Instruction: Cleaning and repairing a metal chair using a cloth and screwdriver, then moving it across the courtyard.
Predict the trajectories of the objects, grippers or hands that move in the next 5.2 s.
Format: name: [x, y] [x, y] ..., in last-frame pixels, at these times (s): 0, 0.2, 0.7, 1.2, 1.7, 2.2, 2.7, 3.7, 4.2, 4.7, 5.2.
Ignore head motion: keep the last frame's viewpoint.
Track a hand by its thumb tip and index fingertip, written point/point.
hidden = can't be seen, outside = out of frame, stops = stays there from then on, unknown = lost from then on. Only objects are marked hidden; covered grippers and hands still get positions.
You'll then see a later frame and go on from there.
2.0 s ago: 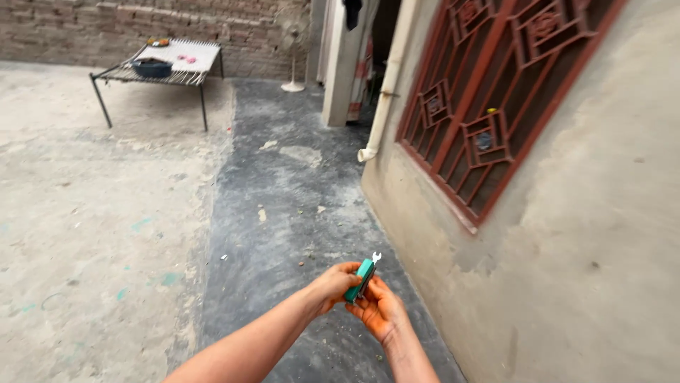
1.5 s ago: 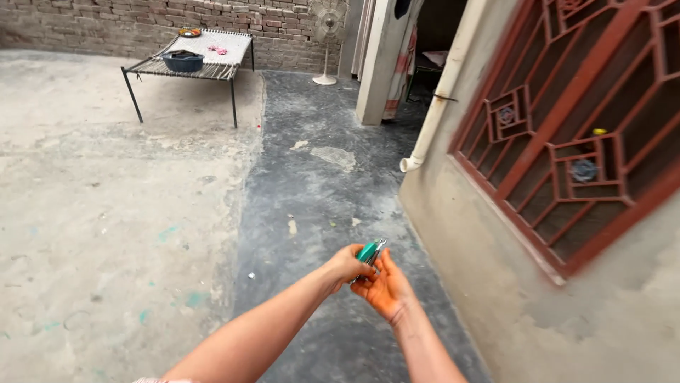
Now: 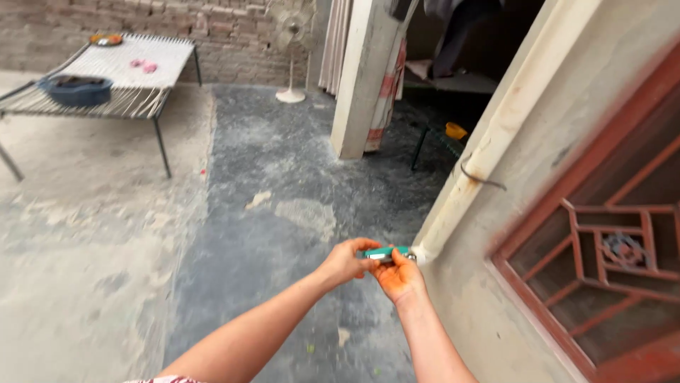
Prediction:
bunch of hand tools with green handle and spanner: [385, 254] [379, 216] [375, 156] [353, 117] [347, 97] [385, 88] [429, 92] [534, 120] [573, 128] [571, 128] [609, 131]
left hand: [376, 261]/[379, 244] [369, 219]/[373, 206] [368, 150]/[370, 142] [343, 110]/[345, 105] [340, 87]/[343, 84] [378, 82]/[380, 76] [419, 84]/[424, 83] [522, 112]/[533, 111] [560, 123]/[576, 123] [591, 115]/[598, 116] [620, 126]/[643, 128]
right hand: [400, 247]/[390, 244] [394, 217]/[385, 214] [389, 159]/[382, 157] [363, 121]/[357, 120] [360, 101]/[355, 99] [397, 90]/[391, 89] [440, 96]/[436, 95] [535, 130]/[538, 128] [575, 141]/[579, 140] [573, 131]/[578, 133] [614, 133]/[618, 135]

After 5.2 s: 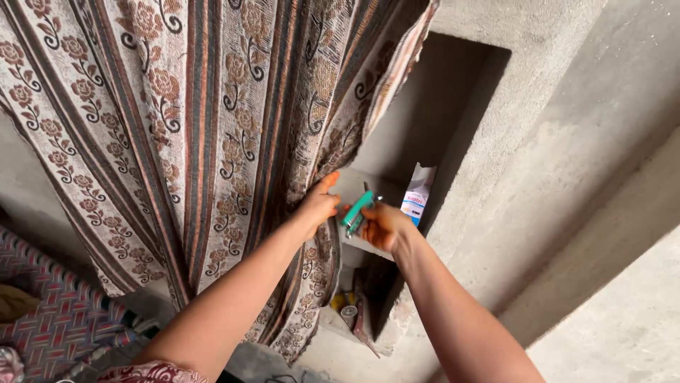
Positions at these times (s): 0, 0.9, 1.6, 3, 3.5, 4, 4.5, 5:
brown striped floral curtain: [218, 149] [211, 150] [222, 169] hidden hidden hidden hidden hidden
left hand: [339, 197]/[338, 174] [340, 210]/[347, 186] [368, 250]/[380, 228] outside outside outside outside outside
right hand: [365, 205]/[354, 202] [380, 169]/[376, 185] [408, 256]/[401, 240] outside outside unknown

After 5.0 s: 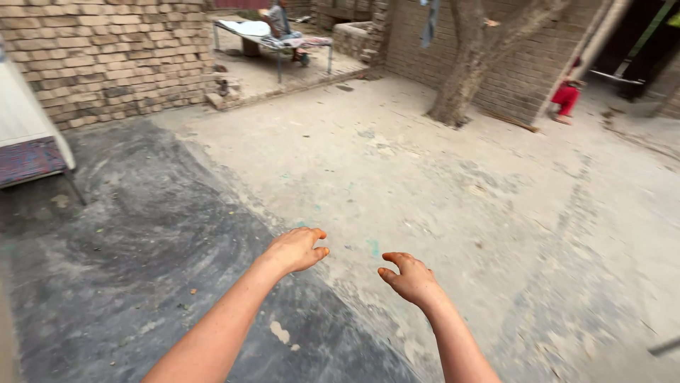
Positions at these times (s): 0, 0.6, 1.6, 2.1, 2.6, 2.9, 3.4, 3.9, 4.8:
metal chair with red and blue woven seat: [28, 162] [28, 162] [28, 162] [28, 162] [28, 162] [28, 162] [28, 162] [28, 162] outside
left hand: [325, 252]/[322, 236] [241, 170]/[233, 163] [105, 117]/[95, 116] [62, 99]/[51, 99] [22, 94]/[12, 96] outside outside outside outside
right hand: [381, 271]/[386, 257] [286, 171]/[287, 164] [142, 114]/[140, 112] [102, 93]/[100, 92] [63, 85]/[59, 85] [39, 79]/[37, 79] [6, 64]/[2, 64] outside outside

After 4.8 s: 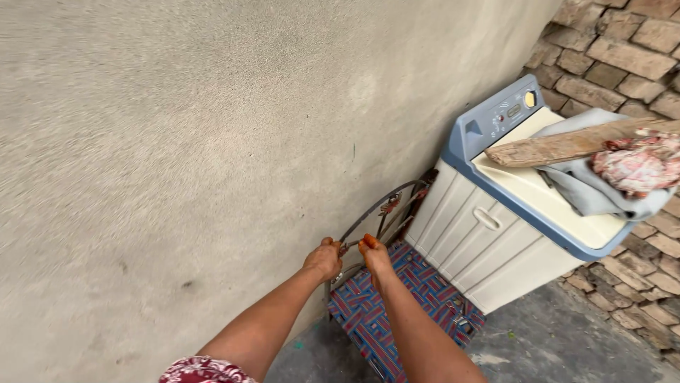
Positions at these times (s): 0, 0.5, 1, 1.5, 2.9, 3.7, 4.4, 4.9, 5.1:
metal chair with red and blue woven seat: [398, 303] [402, 307] [403, 311] [402, 316] outside outside outside outside outside
left hand: [339, 260]/[339, 246] [341, 265]/[343, 247] [343, 270]/[344, 261] [340, 293]/[343, 285] outside/[445, 368] outside outside outside outside
right hand: [360, 243]/[364, 234] [356, 238]/[363, 230] [362, 239]/[364, 232] [366, 251]/[360, 246] outside outside outside outside outside

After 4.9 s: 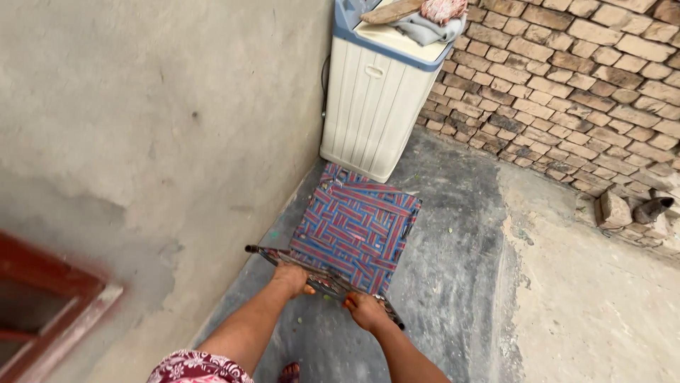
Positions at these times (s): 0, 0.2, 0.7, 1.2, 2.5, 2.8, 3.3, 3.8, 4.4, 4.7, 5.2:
metal chair with red and blue woven seat: [354, 234] [353, 241] [347, 252] [337, 278] [316, 354] [315, 375] outside outside outside outside outside
left hand: [313, 294]/[303, 276] [304, 311]/[292, 291] [300, 353]/[295, 334] [309, 360]/[298, 340] outside outside outside outside outside outside outside
right hand: [347, 298]/[347, 303] [343, 319]/[341, 321] [337, 366]/[344, 357] [340, 374]/[353, 369] outside outside outside outside outside outside outside

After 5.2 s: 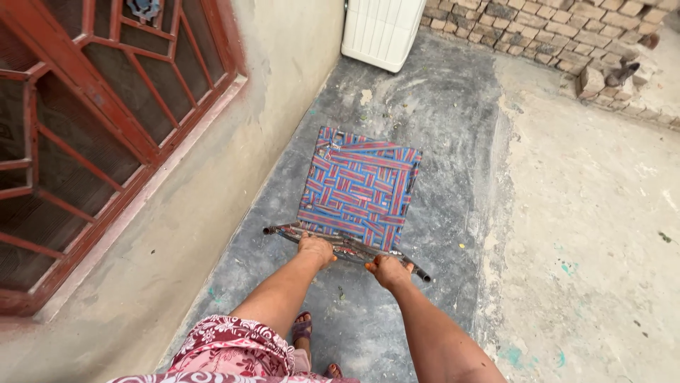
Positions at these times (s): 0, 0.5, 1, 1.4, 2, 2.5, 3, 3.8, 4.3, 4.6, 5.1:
metal chair with red and blue woven seat: [358, 191] [348, 217] [331, 248] [321, 275] [310, 328] [295, 368] outside outside outside outside outside
left hand: [334, 259]/[325, 248] [315, 286]/[309, 272] [290, 325]/[285, 307] [284, 361]/[277, 343] outside outside outside outside outside outside outside
right hand: [367, 263]/[375, 264] [349, 296]/[358, 299] [323, 339]/[335, 341] [318, 374]/[330, 374] outside outside outside outside outside outside outside

